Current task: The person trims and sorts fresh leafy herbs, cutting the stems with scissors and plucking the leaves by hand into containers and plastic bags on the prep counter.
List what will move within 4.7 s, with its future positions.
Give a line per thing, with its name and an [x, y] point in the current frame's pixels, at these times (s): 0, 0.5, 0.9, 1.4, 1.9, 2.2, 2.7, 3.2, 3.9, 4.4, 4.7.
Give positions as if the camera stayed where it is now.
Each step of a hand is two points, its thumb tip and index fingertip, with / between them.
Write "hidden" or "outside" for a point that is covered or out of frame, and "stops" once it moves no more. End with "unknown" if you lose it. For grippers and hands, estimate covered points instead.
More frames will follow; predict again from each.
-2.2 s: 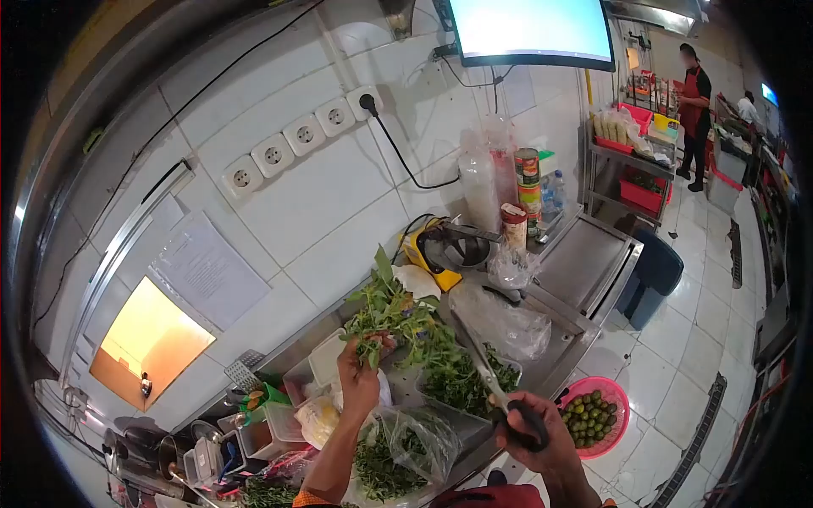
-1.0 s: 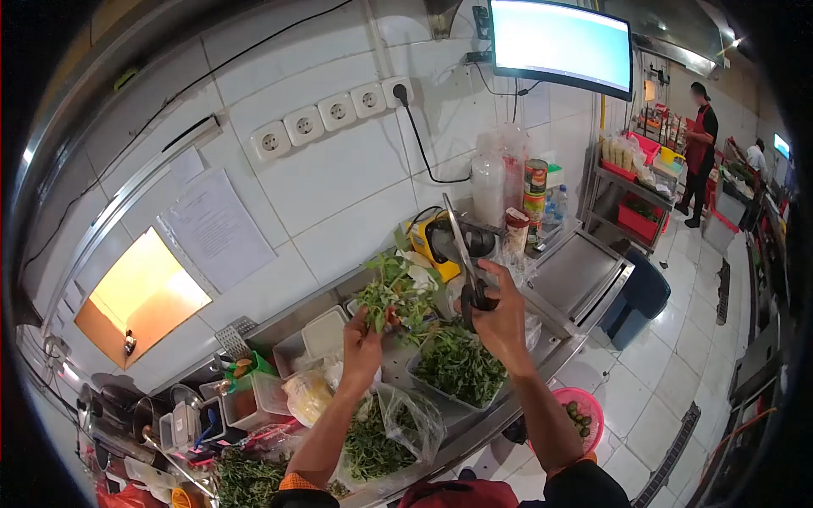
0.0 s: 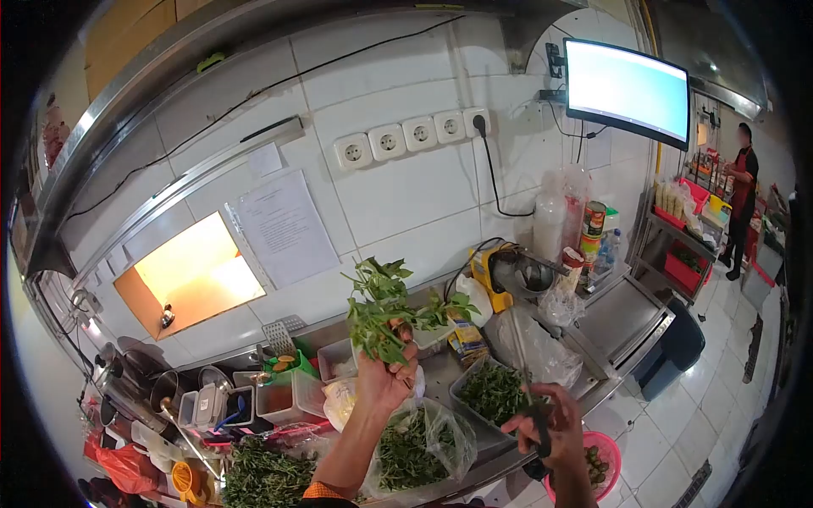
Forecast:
black-handled scissors: [531, 396] [488, 410] [492, 407] [495, 405] [494, 412] [492, 408] [467, 411] [469, 411] [485, 404] [533, 398] [557, 401]
small bunch of herb sprigs: [390, 314] [401, 301] [400, 301] [409, 298] [407, 300] [381, 302] [358, 306] [335, 308] [326, 346] [409, 444] [395, 450]
left hand: [379, 327]/[394, 325] [396, 325]/[405, 313] [402, 327]/[407, 314] [404, 322]/[417, 315] [405, 328]/[416, 313] [373, 328]/[389, 328] [352, 335]/[363, 325] [326, 332]/[339, 325] [333, 383]/[326, 369] [398, 453]/[399, 438] [368, 463]/[364, 451]
right hand: [520, 422]/[528, 388] [484, 445]/[489, 408] [484, 440]/[493, 402] [490, 439]/[496, 404] [489, 444]/[495, 412] [486, 433]/[491, 406] [464, 440]/[468, 408] [466, 442]/[469, 405] [482, 441]/[490, 398] [529, 421]/[536, 397] [548, 422]/[556, 400]

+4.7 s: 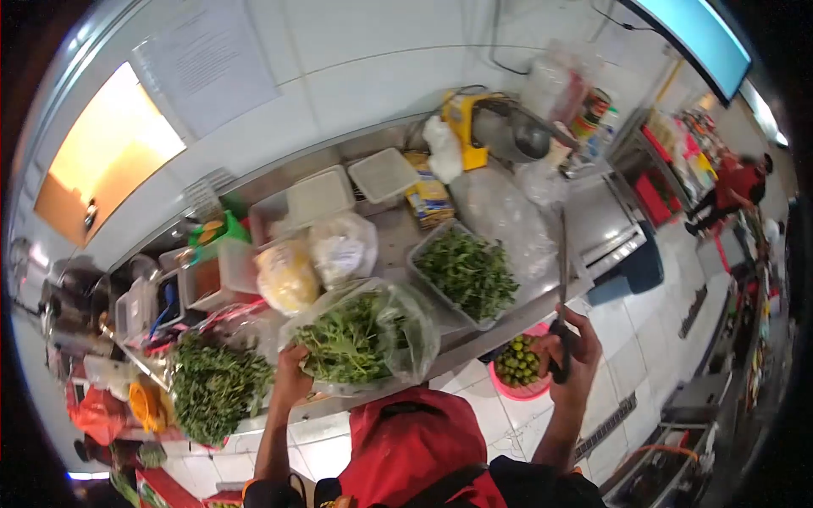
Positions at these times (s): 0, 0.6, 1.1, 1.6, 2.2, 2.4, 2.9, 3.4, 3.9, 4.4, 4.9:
black-handled scissors: [561, 311] [593, 325] [597, 347] [599, 346] [592, 347] [594, 346] [594, 358] [581, 354] [523, 296] [235, 361] [250, 371]
small bunch of herb sprigs: [346, 340] [367, 335] hidden hidden hidden hidden hidden hidden hidden hidden hidden
left hand: [314, 360]/[308, 345] [329, 329]/[330, 306] [454, 286]/[482, 279] [460, 253]/[492, 240] [469, 285]/[491, 276] [489, 316]/[500, 310] [495, 277]/[503, 254] [481, 298]/[494, 275] [136, 305]/[131, 291] [192, 396]/[190, 396] [173, 409]/[172, 407]
right hand: [550, 338]/[558, 308] [571, 343]/[580, 326] [575, 367]/[583, 354] [578, 362]/[583, 351] [574, 362]/[579, 352] [575, 363]/[581, 352] [575, 372]/[580, 362] [564, 370]/[571, 359] [529, 310]/[547, 284] [279, 365]/[314, 303] [287, 377]/[286, 361]

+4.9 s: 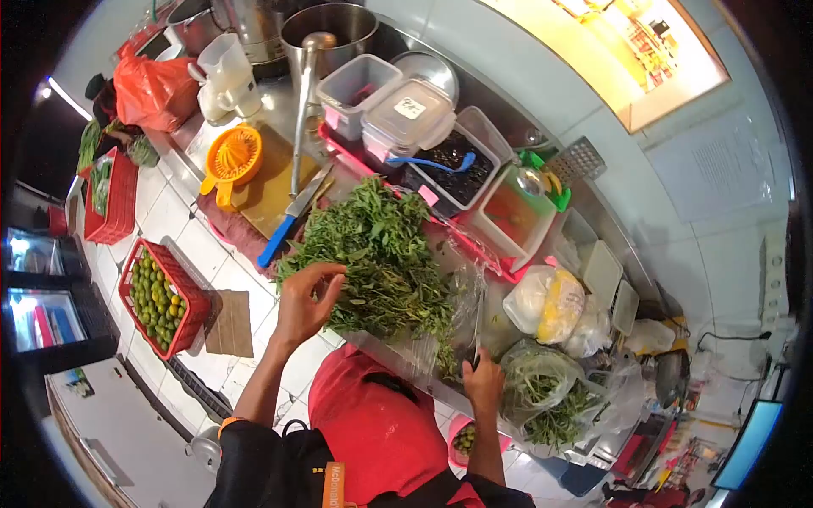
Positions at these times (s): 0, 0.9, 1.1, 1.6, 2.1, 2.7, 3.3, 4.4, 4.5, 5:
large bunch of leafy herbs: hidden [362, 252] [362, 252] [370, 264] [380, 247] [385, 243] [385, 241] [394, 246] [401, 245] [393, 248]
left hand: [341, 279]/[341, 272] [355, 348]/[352, 346] [358, 357]/[353, 355] [380, 296]/[396, 289] [382, 268]/[405, 275] [398, 266]/[401, 266] [403, 264]/[419, 269] [402, 270]/[404, 266] [402, 272]/[407, 272] [401, 262]/[412, 265]
right hand: [469, 359]/[482, 348] [374, 322]/[375, 297] [375, 313]/[377, 291] [427, 300]/[421, 298] [402, 304]/[413, 280] [408, 302]/[423, 282] [413, 305]/[422, 283] [423, 299]/[427, 286] [435, 297]/[436, 284] [432, 299]/[435, 288]

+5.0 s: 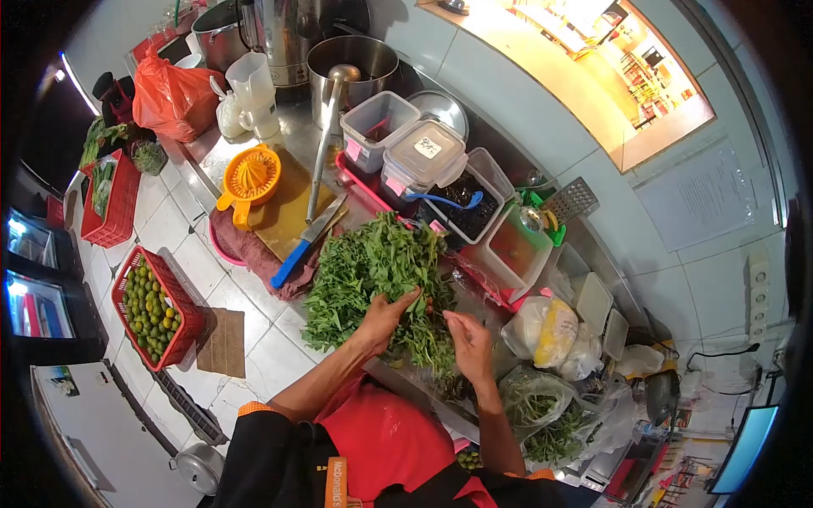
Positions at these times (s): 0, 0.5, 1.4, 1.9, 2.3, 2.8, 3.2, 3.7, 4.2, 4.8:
large bunch of leafy herbs: [409, 277] [410, 282] [411, 280] [416, 285] [418, 299] [424, 308] [416, 308] [414, 304] [409, 298] [413, 310]
left hand: [416, 289]/[425, 293] [424, 300]/[428, 298] [422, 315]/[439, 306] [427, 324]/[428, 313] [421, 336]/[428, 320] [412, 348]/[413, 341] [405, 352]/[402, 349] [409, 348]/[409, 341] [408, 342]/[416, 320] [406, 346]/[419, 319]
right hand: [443, 324]/[444, 315] [438, 339]/[447, 321] [449, 327]/[454, 322] [449, 326]/[453, 323] [448, 331]/[449, 326] [447, 334]/[453, 317] [448, 327]/[458, 311] [444, 331]/[459, 313] [445, 327]/[461, 318] [442, 333]/[457, 323]

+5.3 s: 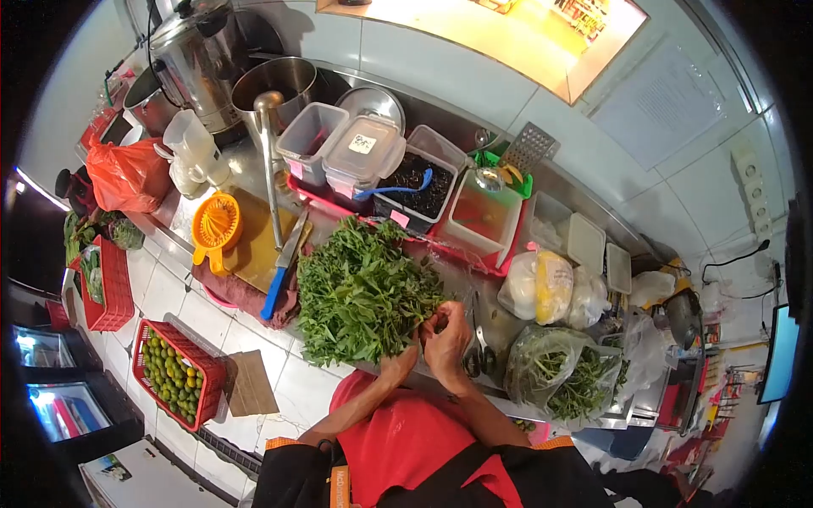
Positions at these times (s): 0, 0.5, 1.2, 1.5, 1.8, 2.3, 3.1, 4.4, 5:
large bunch of leafy herbs: [391, 305] [391, 303] [385, 300] [387, 288] [380, 282] [390, 276] [402, 279] [406, 279] [426, 282]
left hand: [413, 339]/[412, 320] [417, 334]/[420, 315] [402, 337]/[405, 313] [407, 302]/[399, 296] [407, 301]/[400, 297] [414, 302]/[408, 295] [423, 306]/[416, 299] [429, 308]/[423, 302] [429, 338]/[415, 297]
right hand: [430, 322]/[439, 314] [441, 320]/[448, 314] [439, 317]/[445, 313] [437, 321]/[440, 314] [430, 325]/[430, 317] [424, 332]/[433, 326] [426, 342]/[434, 339] [433, 333]/[437, 329] [442, 327]/[444, 319]

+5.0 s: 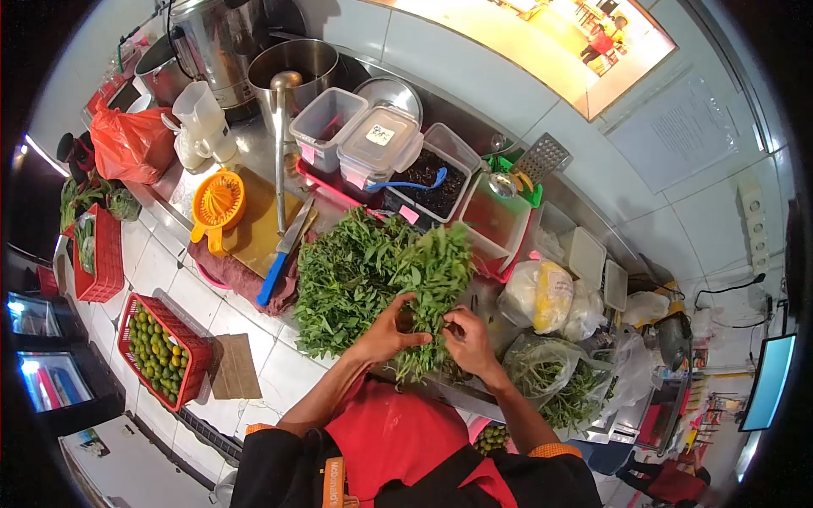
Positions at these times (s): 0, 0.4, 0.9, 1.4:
large bunch of leafy herbs: [432, 282] [446, 288] [442, 280] [438, 263]
left hand: [431, 338]/[418, 296] [426, 341]/[425, 297] [428, 334]/[430, 316] [431, 321]/[432, 300]
right hand: [444, 328]/[446, 320] [440, 337]/[438, 329] [451, 319]/[447, 314] [446, 311]/[450, 309]

